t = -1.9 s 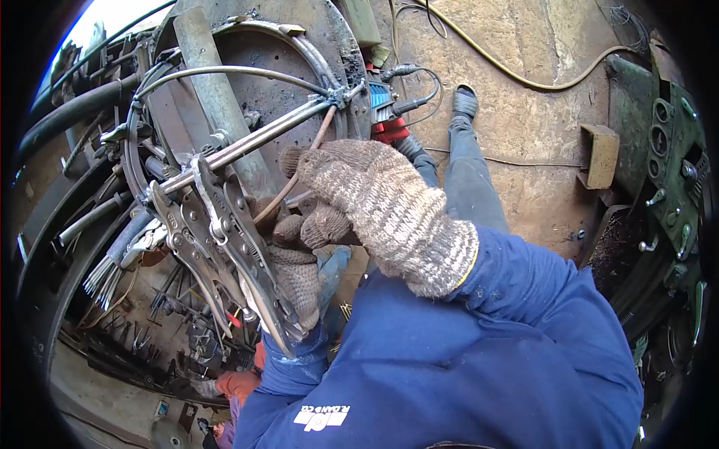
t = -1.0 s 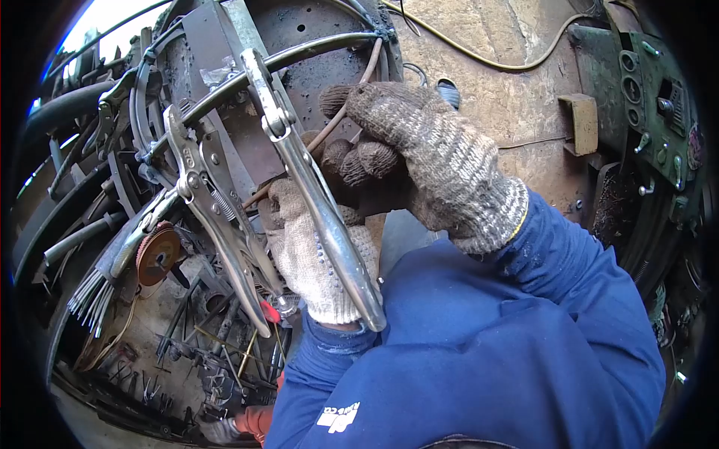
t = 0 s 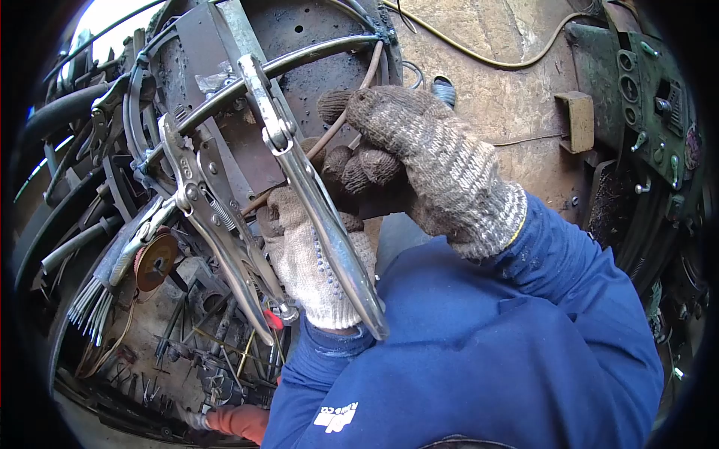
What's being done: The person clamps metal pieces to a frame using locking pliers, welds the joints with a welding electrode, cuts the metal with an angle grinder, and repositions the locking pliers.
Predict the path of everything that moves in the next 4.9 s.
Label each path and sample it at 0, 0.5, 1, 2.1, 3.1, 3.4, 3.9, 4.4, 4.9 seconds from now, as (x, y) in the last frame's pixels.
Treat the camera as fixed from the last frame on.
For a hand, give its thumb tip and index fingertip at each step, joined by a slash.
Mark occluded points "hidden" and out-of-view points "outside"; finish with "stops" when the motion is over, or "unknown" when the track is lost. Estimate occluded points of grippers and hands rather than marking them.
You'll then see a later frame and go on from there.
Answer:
curved rusty metal rod: (316, 148) (316, 145) (314, 143) (299, 162) (298, 164) (298, 163) (296, 164) (297, 163) (322, 134)
left hand: (284, 223)/(289, 186) (280, 216)/(286, 184) (284, 218)/(290, 184) (293, 200)/(300, 175) (288, 207)/(301, 181) (287, 213)/(301, 181) (292, 204)/(299, 180) (272, 213)/(303, 187) (284, 196)/(298, 171)

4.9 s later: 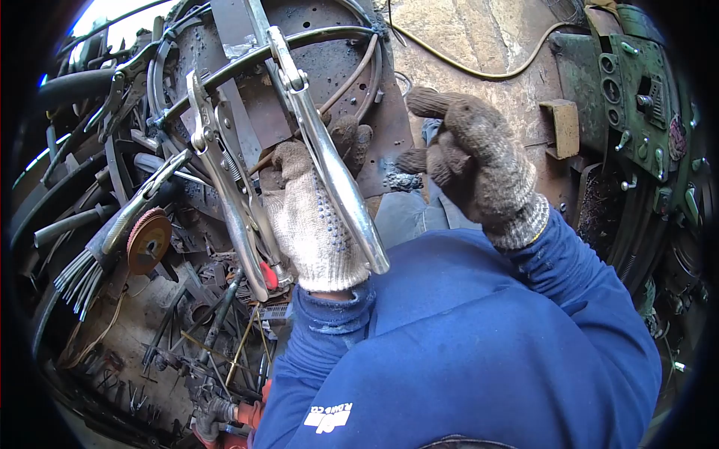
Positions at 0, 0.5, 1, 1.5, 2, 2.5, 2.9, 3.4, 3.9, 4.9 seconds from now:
left hand: (286, 162)/(300, 143) (275, 178)/(293, 147) (266, 167)/(291, 123) (271, 167)/(286, 125) (263, 174)/(282, 124) (269, 170)/(279, 126) (266, 172)/(288, 127) (288, 177)/(284, 140) (290, 162)/(297, 142) (317, 146)/(329, 143)
right hand: (460, 105)/(423, 97) (476, 102)/(460, 102) (399, 71)/(395, 61) (376, 72)/(383, 58) (362, 68)/(382, 56) (364, 63)/(382, 53) (394, 62)/(389, 52) (402, 71)/(387, 69) (372, 60)/(371, 67) unknown

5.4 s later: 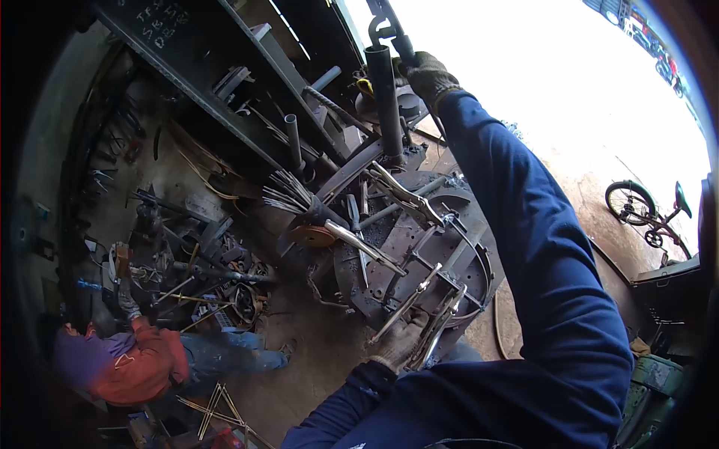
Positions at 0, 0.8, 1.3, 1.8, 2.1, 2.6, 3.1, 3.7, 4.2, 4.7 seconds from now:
curved rusty metal rod: hidden (454, 317) (445, 312) (450, 314) (449, 314) (444, 311) (440, 308) (446, 311) (441, 308) (436, 306)
welding electrode holder: (395, 34) (619, 342) (495, 382) (487, 369) (486, 368) (487, 366) (490, 369) stops
left hand: (422, 311)/(426, 313) (425, 317)/(427, 321) (416, 313)/(422, 313) (419, 316)/(435, 307) (417, 315)/(434, 307) (387, 321)/(397, 321) (404, 313)/(414, 308) (408, 311)/(427, 307) (402, 317)/(412, 312) (397, 313)/(405, 311)
right hand: (398, 63)/(406, 60) (593, 353)/(599, 334) (473, 385)/(491, 374) (463, 377)/(481, 365) (465, 376)/(480, 364) (463, 377)/(479, 364) (468, 374)/(486, 362) (466, 373)/(483, 363) (467, 372)/(479, 358) (472, 373)/(487, 362)

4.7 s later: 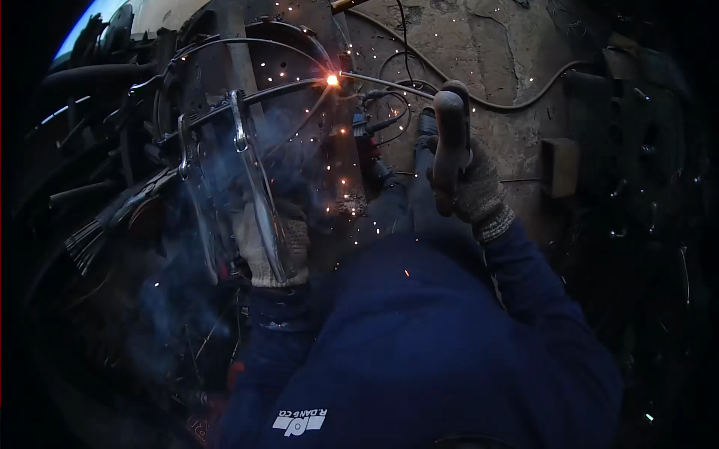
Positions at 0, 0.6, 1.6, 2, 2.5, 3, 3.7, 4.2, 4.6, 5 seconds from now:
welding electrode holder: (452, 140) (442, 143) (451, 141) (439, 144) (435, 144) (475, 132) (556, 192) (571, 205) (599, 67) hidden
left hand: (249, 200)/(257, 186) (246, 193)/(255, 157) (246, 207)/(257, 193) (249, 195)/(260, 170) (242, 195)/(254, 165) (282, 198)/(275, 187) (243, 170)/(268, 162) (234, 181)/(259, 167) (243, 169)/(256, 168) (245, 178)/(246, 170)
right hand: (430, 170)/(439, 138) (421, 179)/(435, 146) (435, 166)/(437, 144) (421, 180)/(430, 146) (419, 179)/(430, 141) (443, 164)/(454, 137) (504, 220)/(528, 161) (516, 233)/(537, 179) (573, 104)/(572, 88) outside

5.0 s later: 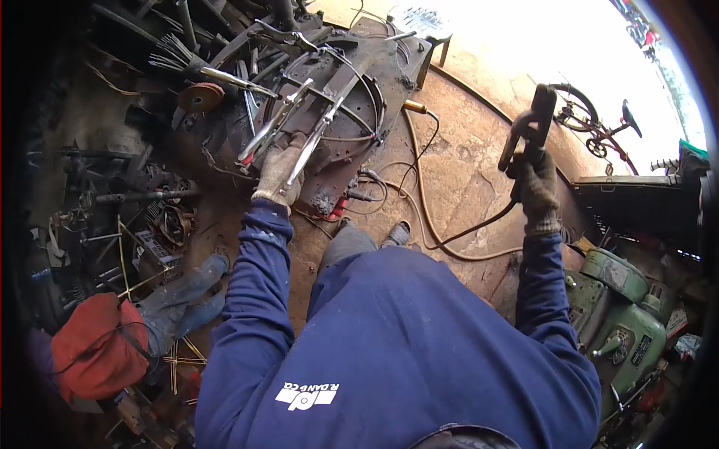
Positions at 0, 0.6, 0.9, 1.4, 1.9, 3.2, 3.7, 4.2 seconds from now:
curved rusty metal rod: (340, 139) (347, 145) (350, 157) (339, 171) (338, 167) (326, 174) (340, 154) (340, 129)
welding electrode holder: (535, 129) outside hidden hidden hidden hidden hidden hidden
orange angle grinder: (413, 107) (413, 107) (413, 107) (413, 107) (413, 107) (398, 106) (428, 159) (484, 197)
left hand: (300, 137)/(301, 135) (303, 138)/(308, 138) (298, 145)/(300, 139) (274, 153)/(279, 143) (287, 142)/(288, 138) (286, 143)/(287, 152) (293, 137)/(299, 150) (373, 275)/(374, 233)
right hand: (520, 157)/(523, 149) outside unknown

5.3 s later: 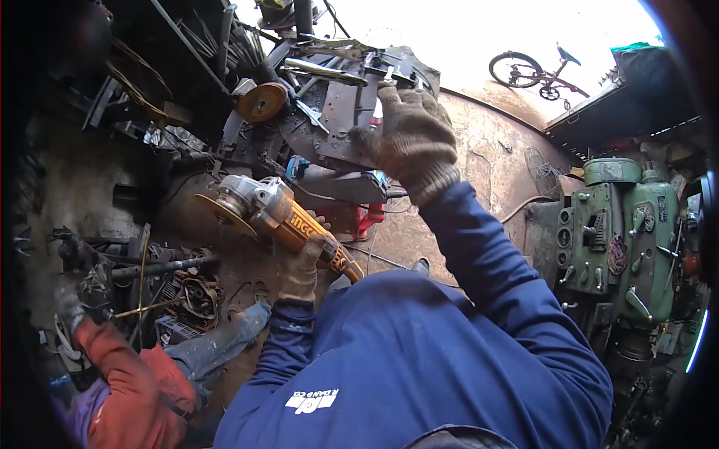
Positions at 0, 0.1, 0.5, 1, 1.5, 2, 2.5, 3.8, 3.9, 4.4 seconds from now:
orange angle grinder: (289, 221) (278, 216) (277, 194) (285, 194) (299, 171) (323, 182) (351, 185) (274, 216) (281, 215) (281, 211)
left hand: (320, 233)/(303, 211) (308, 229)/(294, 209) (302, 206)/(290, 186) (312, 209)/(300, 187) (316, 192)/(323, 164) (363, 201)/(347, 175) (383, 214)/(367, 187) (312, 249)/(294, 211) (316, 251)/(298, 212) (317, 253)/(298, 211)
right hand: (364, 131)/(391, 91) (360, 123)/(385, 93) (382, 116)/(389, 102) (381, 116)/(387, 97) (328, 251)/(327, 216) (345, 259)/(332, 236) (357, 267)/(341, 257) (403, 137)/(406, 145) (393, 114)/(412, 114) (383, 114)/(384, 112)

